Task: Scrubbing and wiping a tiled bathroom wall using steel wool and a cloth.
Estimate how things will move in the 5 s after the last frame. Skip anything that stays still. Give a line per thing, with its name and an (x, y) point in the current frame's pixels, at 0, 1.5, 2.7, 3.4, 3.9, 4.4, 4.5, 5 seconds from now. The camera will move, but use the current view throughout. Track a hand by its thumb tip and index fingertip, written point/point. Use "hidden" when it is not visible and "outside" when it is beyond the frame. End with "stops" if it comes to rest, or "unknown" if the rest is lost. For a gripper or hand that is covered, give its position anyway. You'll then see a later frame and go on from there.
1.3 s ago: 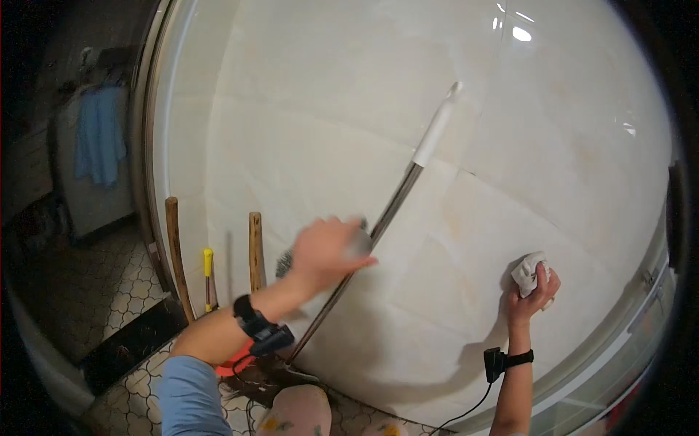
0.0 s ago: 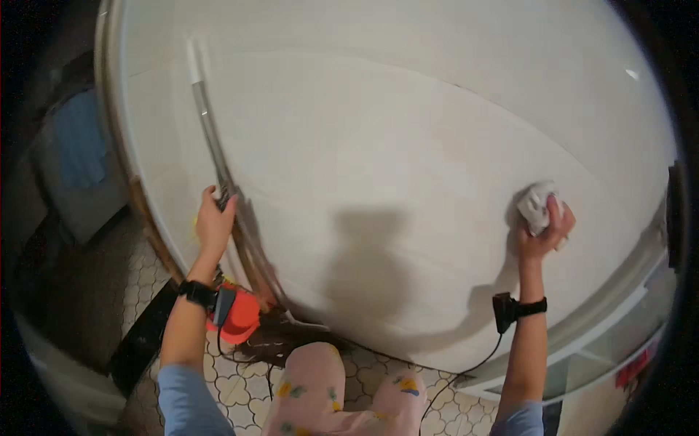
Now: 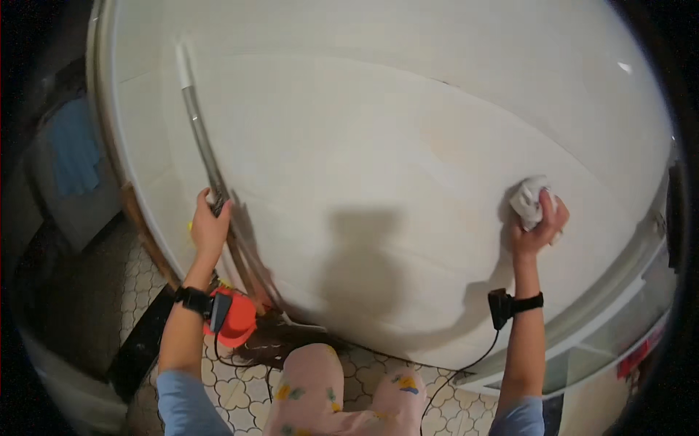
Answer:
white cloth: (530, 202) (378, 141) (327, 132) (311, 196) (410, 252) (306, 204) (279, 199) (355, 276)
gray steel wool: (215, 205) (341, 230) (355, 340) (354, 341) (357, 341) (360, 345) (363, 346) (339, 350)
metal mop pole with white grip: (221, 196) (227, 215) stops
left hand: (229, 202)/(205, 188) (365, 226)/(349, 188) (366, 329)/(349, 324) (361, 330)/(349, 328) (365, 329)/(352, 326) (367, 331)/(356, 329) (370, 334)/(356, 331) (348, 335)/(337, 333)
right hand: (523, 209)/(541, 191) (378, 149)/(356, 126) (330, 132)/(312, 110) (287, 208)/(280, 203) (413, 264)/(398, 245) (289, 212)/(280, 206) (265, 206)/(258, 202) (344, 289)/(331, 283)

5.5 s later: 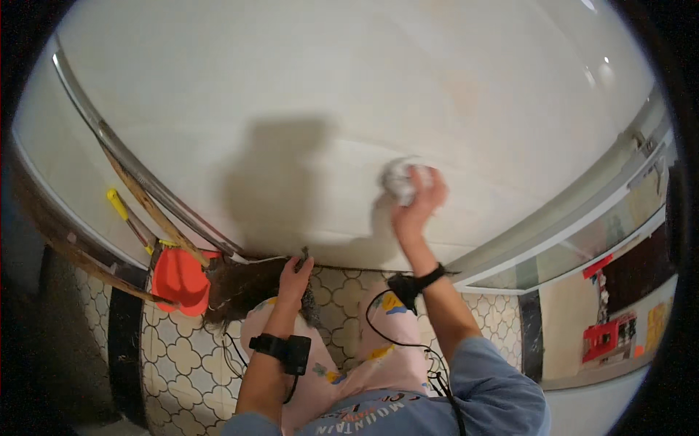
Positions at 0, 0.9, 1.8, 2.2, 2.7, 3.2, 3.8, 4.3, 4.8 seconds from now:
white cloth: (406, 181) (333, 216) (331, 223) (333, 230) (349, 282) (336, 314) (323, 316) stops
gray steel wool: (304, 281) (317, 324) (237, 302) (256, 262) (300, 224) (285, 227) (269, 232) (273, 237) (298, 217)
left hand: (311, 258)/(297, 256) (326, 291)/(306, 281) (228, 250)/(222, 251) (268, 243)/(259, 233) (301, 226)/(303, 208) (311, 228)/(321, 218) (293, 228)/(302, 212) (296, 233)/(303, 215) (322, 212)/(334, 191)
right hand: (398, 193)/(410, 166) (319, 231)/(307, 224) (325, 236)/(313, 227) (328, 243)/(318, 238) (349, 294)/(330, 288) (339, 324)/(316, 316) (324, 328)/(304, 316) (326, 325)/(307, 310) (324, 323)/(304, 309)

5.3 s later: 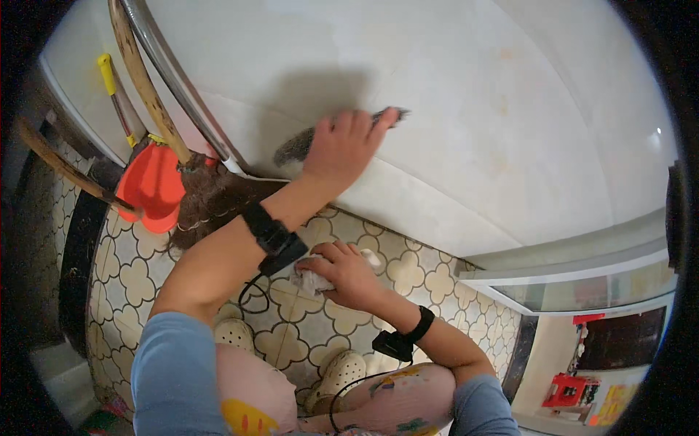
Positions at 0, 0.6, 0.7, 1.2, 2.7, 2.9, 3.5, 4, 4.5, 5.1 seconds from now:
white cloth: (324, 274) (327, 274) (327, 276) (324, 278) (310, 272) stops
gray steel wool: (328, 136) (298, 161) (298, 159) (272, 154) (261, 119) (235, 108) (268, 132) (281, 137) (250, 123) (247, 88)
left hand: (365, 139)/(389, 111) (325, 159)/(338, 133) (327, 159)/(341, 133) (292, 146)/(289, 117) (273, 125)/(256, 92) (251, 116)/(226, 89) (286, 123)/(275, 87) (297, 127)/(292, 88) (264, 111)/(265, 68) (255, 97)/(234, 65)

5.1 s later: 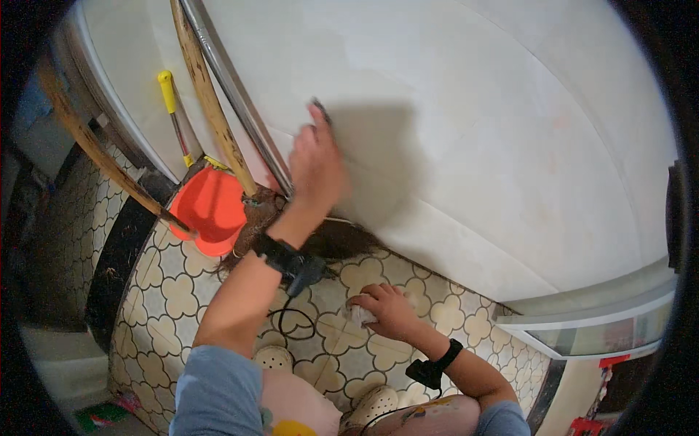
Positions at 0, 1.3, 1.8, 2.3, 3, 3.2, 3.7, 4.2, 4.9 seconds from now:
white cloth: (365, 311) (393, 302) (412, 297) (409, 303) (424, 292) (431, 292) (433, 286) (422, 303) (405, 317)
gray steel wool: (318, 131) (372, 189) (460, 220) (462, 226) (420, 243) (442, 246) (457, 266) (448, 286) (522, 259)
left hand: (325, 140)/(306, 107) (392, 188)/(407, 159) (478, 224)/(490, 207) (476, 226)/(496, 203) (433, 245)/(457, 224) (438, 257)/(445, 234) (433, 249)/(436, 261) (426, 281)/(426, 275) (404, 294)/(408, 294)
right hand: (367, 324)/(351, 302) (398, 313)/(383, 289) (386, 305)/(383, 279) (392, 314)/(395, 283) (413, 304)/(428, 277) (427, 302)/(439, 272) (435, 294)/(442, 267) (443, 286)/(444, 274) (527, 244)/(538, 243)

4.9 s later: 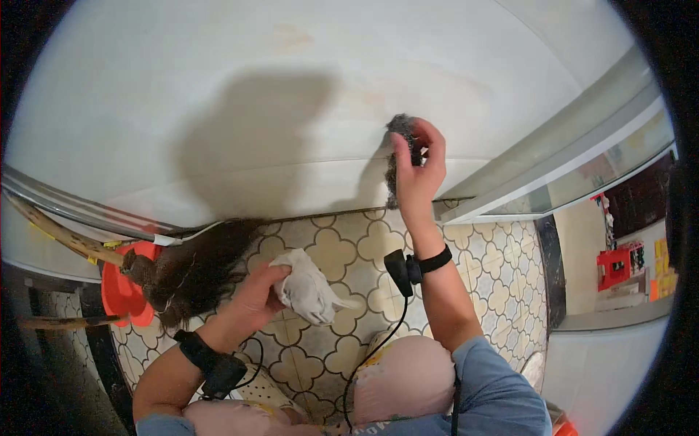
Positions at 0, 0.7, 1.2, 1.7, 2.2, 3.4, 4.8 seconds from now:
white cloth: (307, 288) (305, 299) (312, 305) (314, 311) (309, 315) (312, 284) (308, 288)
gray steel wool: (401, 156) (359, 171) (351, 182) (398, 172) (394, 180) (412, 153) (359, 146)
left hand: (287, 268)/(299, 262) (295, 278)/(298, 273) (303, 287)/(304, 280) (308, 295)/(306, 288) (303, 297)/(305, 292) (299, 265)/(304, 262) (293, 270)/(298, 269)
right hand: (397, 137)/(412, 127) (350, 151)/(356, 152) (348, 151)/(354, 152) (411, 132)/(426, 137) (408, 142)/(414, 152) (428, 107)/(435, 120) (355, 98)/(374, 111)

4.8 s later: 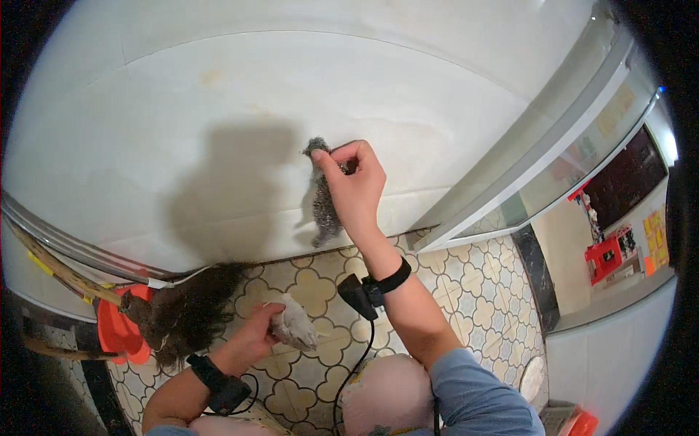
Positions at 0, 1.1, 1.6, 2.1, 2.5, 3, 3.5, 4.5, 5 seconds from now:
white cloth: (294, 323) (287, 331) (285, 338) (278, 338) (277, 339) (283, 339) (282, 340) (313, 346) (290, 337)
gray steel wool: (324, 194) (407, 177) (385, 175) (388, 210) (380, 217) (390, 214) (397, 214) (601, 102) (489, 215)
left hand: (279, 307)/(284, 306) (273, 314)/(280, 313) (274, 321)/(280, 321) (265, 321)/(271, 321) (268, 320)/(274, 321) (270, 322)/(276, 322) (271, 322)/(276, 322) (297, 328)/(307, 328) (279, 319)/(289, 319)
right hand: (318, 153)/(335, 162) (428, 142)/(429, 156) (407, 134)/(410, 150) (415, 183)/(411, 192) (411, 191)/(403, 199) (416, 189)/(411, 199) (424, 189)/(418, 196) (604, 26)/(597, 26) (483, 184)/(490, 179)

